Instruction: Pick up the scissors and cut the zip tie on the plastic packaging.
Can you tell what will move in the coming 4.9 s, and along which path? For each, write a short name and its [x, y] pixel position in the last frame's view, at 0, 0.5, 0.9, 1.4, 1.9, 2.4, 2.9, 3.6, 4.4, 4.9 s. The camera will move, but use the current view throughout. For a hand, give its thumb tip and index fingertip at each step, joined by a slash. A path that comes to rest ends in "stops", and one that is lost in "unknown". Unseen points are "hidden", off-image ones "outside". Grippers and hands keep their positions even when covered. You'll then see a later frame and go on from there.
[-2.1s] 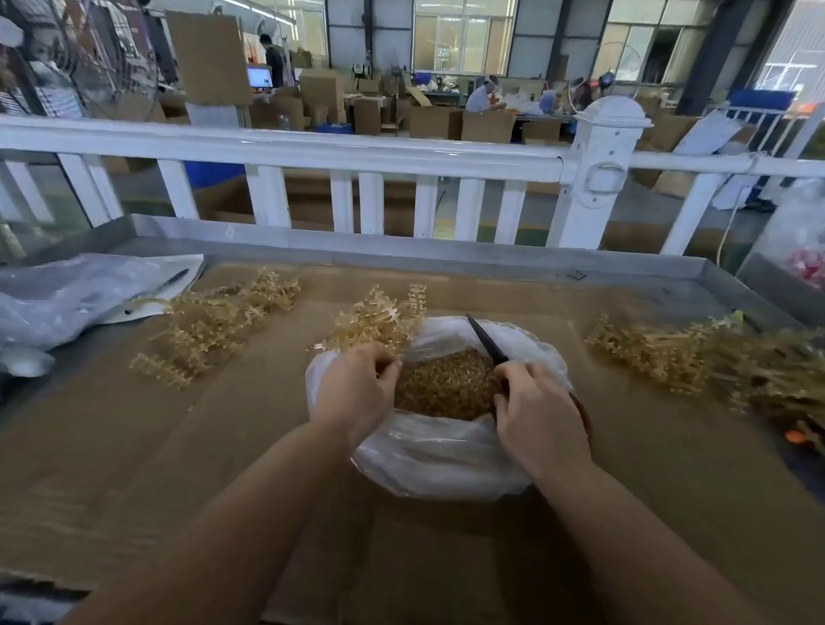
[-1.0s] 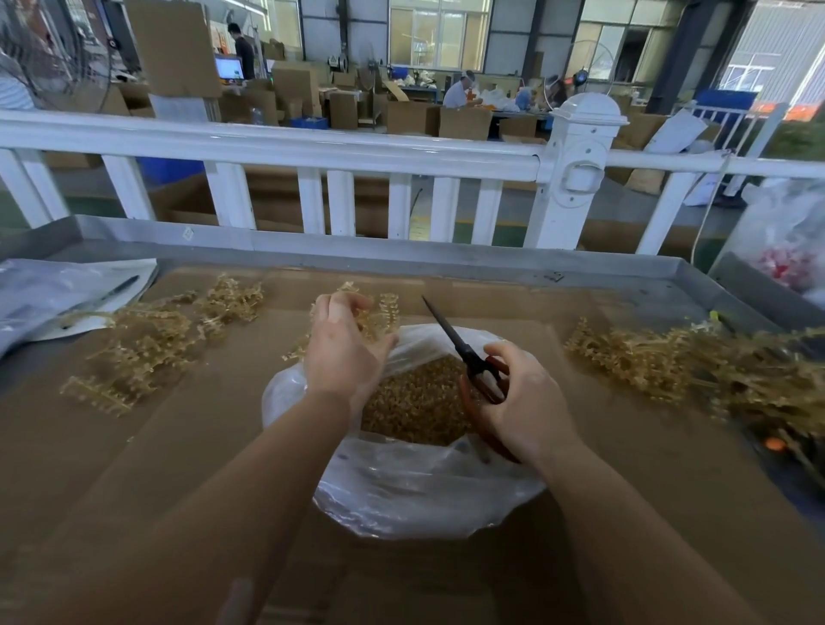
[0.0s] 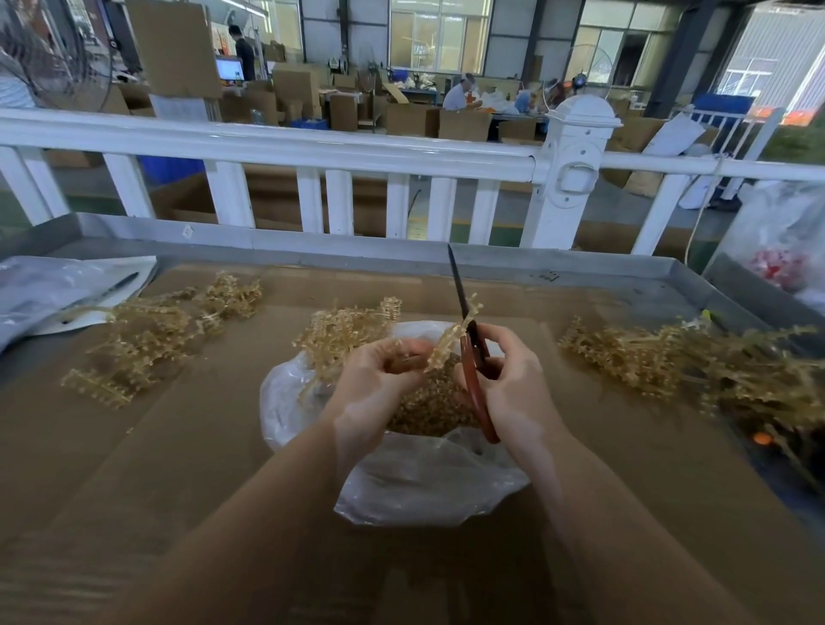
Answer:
red-handled scissors: [473, 345] [456, 355] [469, 363] [464, 386] [455, 406] [457, 410] [461, 403] [455, 406] [457, 404] [461, 408]
small golden dried flower sprig: [449, 338] [437, 350] [418, 367] [396, 367] [397, 372] [387, 369] [398, 362] [390, 368] [393, 366] [396, 366]
left hand: [431, 376]/[437, 354] [438, 367]/[429, 355] [414, 366]/[409, 370] [418, 380]/[401, 367] [414, 375]/[400, 371] [408, 369]/[393, 369] [414, 364]/[400, 365] [399, 357]/[393, 363] [414, 368]/[404, 368] [413, 372]/[404, 368]
right hand: [454, 357]/[459, 324] [438, 369]/[442, 335] [445, 363]/[459, 344] [430, 395]/[455, 370] [413, 427]/[444, 388] [418, 438]/[448, 400] [424, 424]/[454, 404] [418, 433]/[445, 397] [420, 428]/[450, 401] [426, 423]/[454, 405]

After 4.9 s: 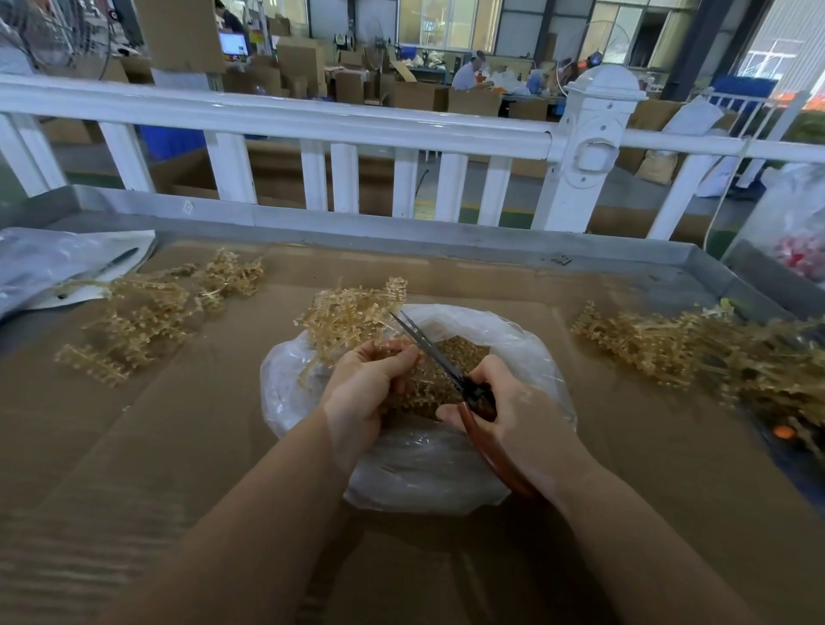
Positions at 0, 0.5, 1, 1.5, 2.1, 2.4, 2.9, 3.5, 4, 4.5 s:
left hand: [420, 355]/[410, 351] [416, 352]/[407, 347] [423, 352]/[412, 351] [416, 338]/[412, 337] [421, 350]/[420, 347] [417, 348]/[413, 343] [423, 349]/[419, 348] [424, 363]/[423, 357] stops
right hand: [433, 408]/[463, 390] [428, 418]/[461, 387] [424, 405]/[459, 385] [430, 404]/[462, 388] [423, 403]/[460, 386] [426, 402]/[460, 387] [422, 407]/[456, 387] [428, 402]/[460, 386] [426, 396]/[462, 387] [433, 390]/[463, 380]

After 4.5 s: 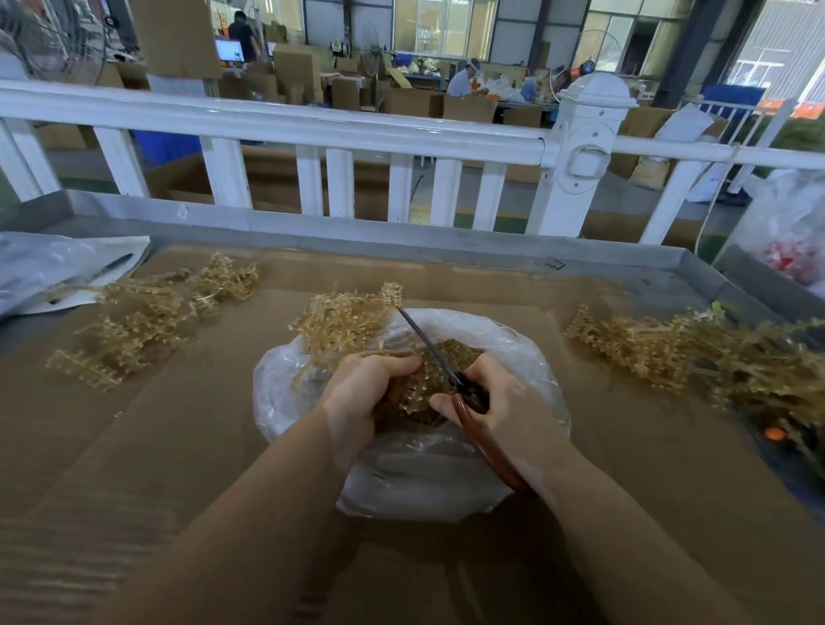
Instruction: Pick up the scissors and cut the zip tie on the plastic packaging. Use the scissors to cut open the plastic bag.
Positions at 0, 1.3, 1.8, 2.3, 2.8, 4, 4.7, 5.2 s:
red-handled scissors: [464, 389] [484, 329] [499, 307] [473, 326] [478, 334] [452, 394] stops
small golden dried flower sprig: [407, 363] [427, 339] [438, 306] [425, 321] [437, 331] [386, 328] [379, 329] [377, 325]
left hand: [422, 368]/[424, 361] [437, 375]/[428, 334] [431, 354]/[435, 335] [421, 353]/[423, 344] [422, 348]/[433, 364] [394, 354]/[389, 349] [391, 351]/[380, 345] [394, 354]/[387, 347]
right hand: [428, 394]/[458, 384] [452, 340]/[475, 313] [453, 318]/[488, 293] [441, 338]/[461, 315] [451, 345]/[465, 324] [410, 420]/[440, 389] [418, 425]/[444, 396] [410, 422]/[443, 395]

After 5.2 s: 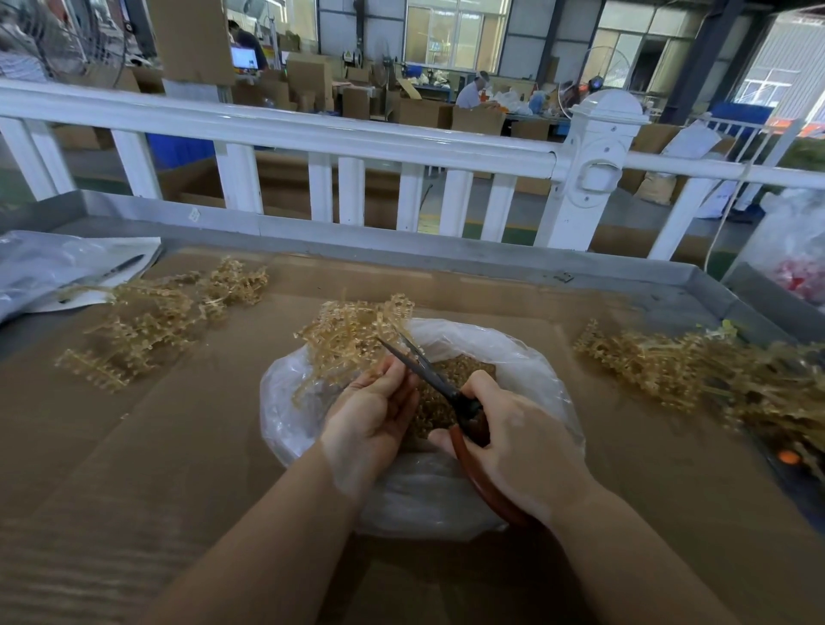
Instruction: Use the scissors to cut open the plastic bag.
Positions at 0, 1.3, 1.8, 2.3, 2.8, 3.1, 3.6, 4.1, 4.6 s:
small golden dried flower sprig: [392, 335] [395, 326] [392, 321] [406, 326] [415, 330] [419, 330] [426, 332] stops
left hand: [409, 365]/[402, 358] [404, 365]/[400, 355] [402, 359]/[396, 354] [412, 366]/[406, 360] [414, 368]/[411, 363] [415, 372]/[414, 365] [415, 371]/[414, 358] [420, 373]/[422, 366] [423, 370]/[430, 366]
right hand: [426, 436]/[460, 409] [439, 445]/[467, 416] [434, 441]/[462, 409] [432, 433]/[462, 411] [434, 430]/[471, 413] [439, 431]/[473, 413] [435, 433]/[471, 414] [430, 424]/[466, 409] [428, 416]/[461, 403]

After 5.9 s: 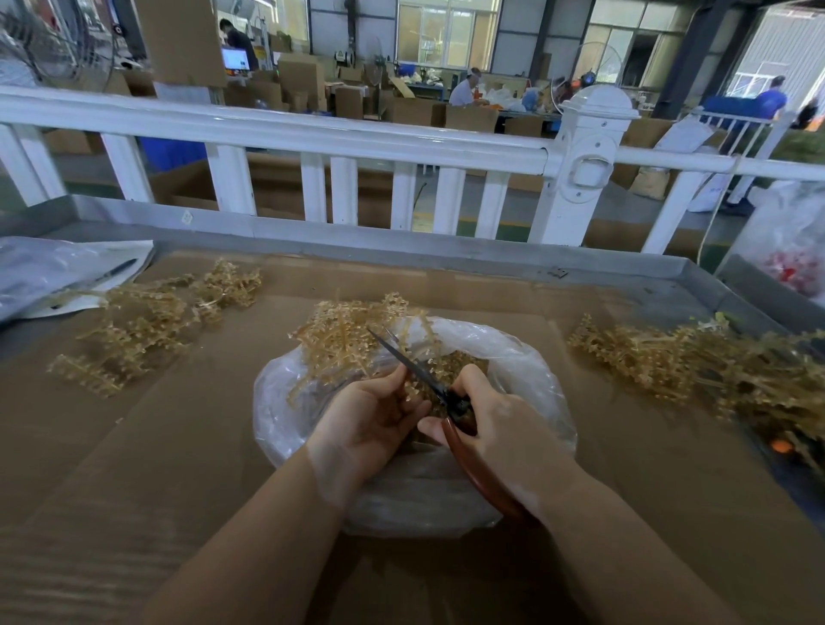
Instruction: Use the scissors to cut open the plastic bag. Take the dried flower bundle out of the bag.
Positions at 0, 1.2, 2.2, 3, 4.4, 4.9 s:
red-handled scissors: [455, 406] [460, 394] [467, 395] [467, 403] [468, 391] [459, 392]
small golden dried flower sprig: [420, 350] [413, 346] [404, 356] [406, 367] [430, 357] [426, 362]
left hand: [410, 374]/[424, 373] [412, 369]/[414, 347] [406, 352]/[408, 338] [407, 355]/[409, 340] [417, 362]/[417, 356] [423, 372]/[433, 359]
right hand: [415, 418]/[450, 400] [427, 393]/[446, 400] [435, 393]/[450, 401] [434, 408]/[459, 410] [432, 391]/[446, 393] [427, 391]/[437, 386]

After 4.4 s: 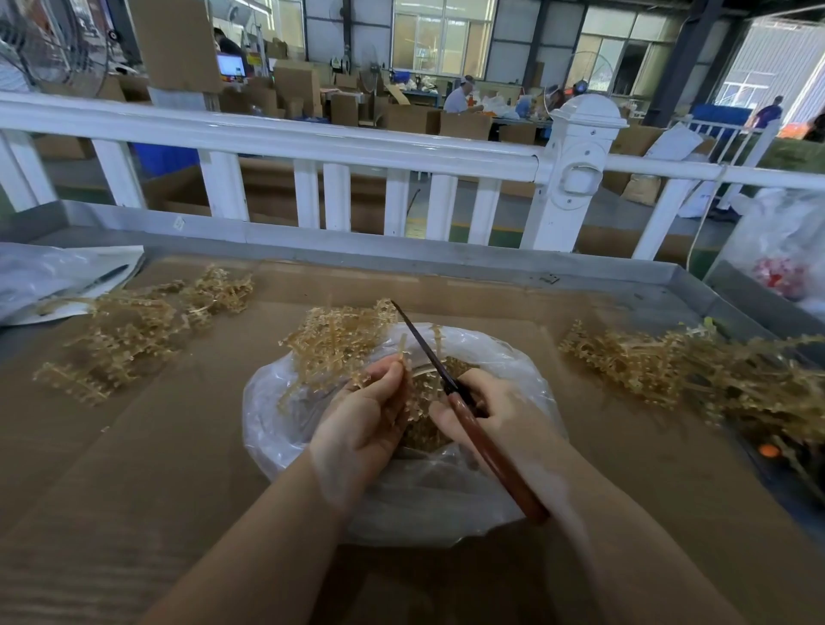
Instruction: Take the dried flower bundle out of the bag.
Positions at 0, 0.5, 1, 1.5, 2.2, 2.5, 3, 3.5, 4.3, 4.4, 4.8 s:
red-handled scissors: [456, 398] [447, 399] [458, 374] [463, 363] [449, 377] [457, 382] [452, 415] [455, 418] [448, 425] stops
small golden dried flower sprig: [419, 365] [415, 369] [419, 368] [420, 367] [427, 380] [423, 383] [400, 401] [389, 407] stops
left hand: [406, 369]/[406, 363] [413, 379]/[422, 366] [421, 361]/[441, 362] [422, 356]/[438, 353] [429, 373]/[431, 369] [416, 387]/[421, 381] [408, 387]/[412, 375] [396, 388]/[392, 371] [389, 378]/[390, 364] [390, 380]/[391, 364] [395, 380]/[398, 366]
right hand: [421, 399]/[435, 400] [416, 398]/[426, 393] [425, 375]/[437, 366] [430, 355]/[432, 360] [427, 384]/[427, 361] [432, 392]/[437, 367] [414, 417]/[431, 409] [418, 419]/[437, 418] [412, 430]/[431, 410] [411, 430]/[433, 414] [409, 427]/[437, 422]

